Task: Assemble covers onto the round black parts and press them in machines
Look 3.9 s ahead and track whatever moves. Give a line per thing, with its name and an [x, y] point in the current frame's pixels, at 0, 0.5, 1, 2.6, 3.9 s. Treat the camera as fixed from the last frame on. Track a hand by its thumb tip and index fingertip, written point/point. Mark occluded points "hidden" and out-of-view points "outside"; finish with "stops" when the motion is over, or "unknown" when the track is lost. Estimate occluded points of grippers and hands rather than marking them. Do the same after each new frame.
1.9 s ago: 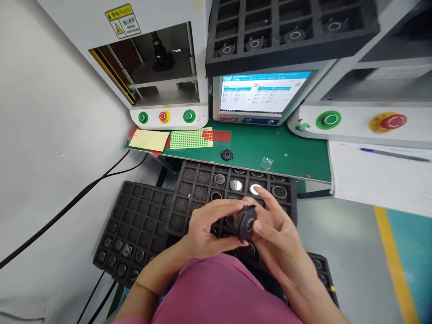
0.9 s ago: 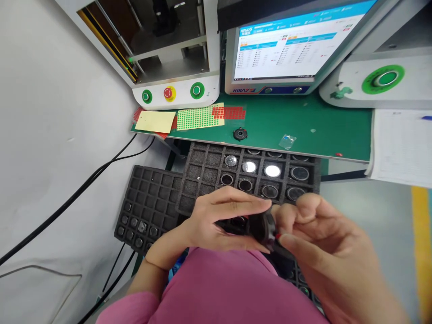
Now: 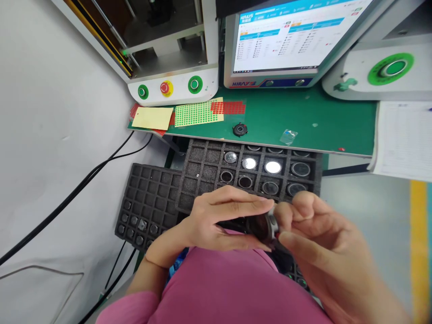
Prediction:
round black watch case: [263, 229] [272, 226] [256, 214] hidden [278, 240]
left hand: [275, 255]/[287, 202] [276, 258]/[287, 198] [263, 204]/[262, 213] [283, 245]/[303, 240] [281, 218]/[286, 229]
right hand: [271, 247]/[302, 224] [294, 222]/[273, 192] [286, 205]/[274, 191] [286, 229]/[286, 237] [273, 254]/[362, 248]

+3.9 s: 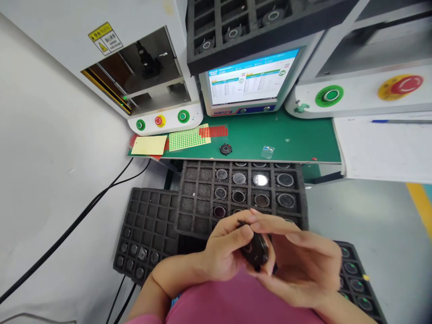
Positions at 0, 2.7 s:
round black watch case: [254, 247] [265, 123]
left hand: [249, 226]/[260, 236] [162, 69]/[159, 55]
right hand: [253, 261]/[295, 240] outside

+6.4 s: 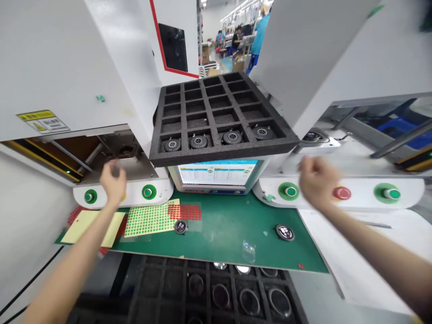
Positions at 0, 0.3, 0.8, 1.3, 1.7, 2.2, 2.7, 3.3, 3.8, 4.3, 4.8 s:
round black watch case: [181, 227] [181, 227] [180, 227] outside hidden hidden hidden outside [196, 251] outside outside
round black watch case: [284, 232] [284, 232] [284, 232] [284, 232] [284, 232] [284, 232] [284, 232] [284, 232] [285, 229] outside hidden
left hand: [127, 168]/[123, 162] [172, 234]/[175, 224] [186, 228]/[183, 219] outside unknown

